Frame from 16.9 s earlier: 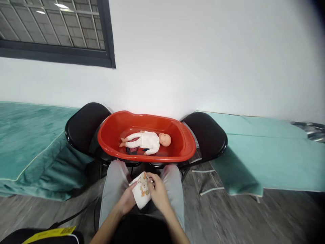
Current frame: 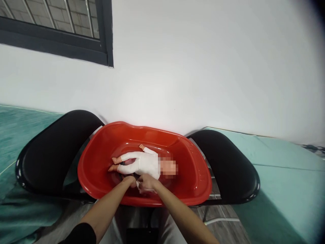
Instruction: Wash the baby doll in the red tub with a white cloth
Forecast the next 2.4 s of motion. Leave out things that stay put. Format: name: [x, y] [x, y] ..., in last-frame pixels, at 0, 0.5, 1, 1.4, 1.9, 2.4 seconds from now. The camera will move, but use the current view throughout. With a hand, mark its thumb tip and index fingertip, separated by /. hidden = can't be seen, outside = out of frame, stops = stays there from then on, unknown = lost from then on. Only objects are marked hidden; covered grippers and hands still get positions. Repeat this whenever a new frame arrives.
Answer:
white patterned washcloth: [140, 185] [169, 192] [171, 193] stops
right hand: [142, 186]/[139, 188] [171, 194]/[167, 193] [172, 194]/[168, 194] stops

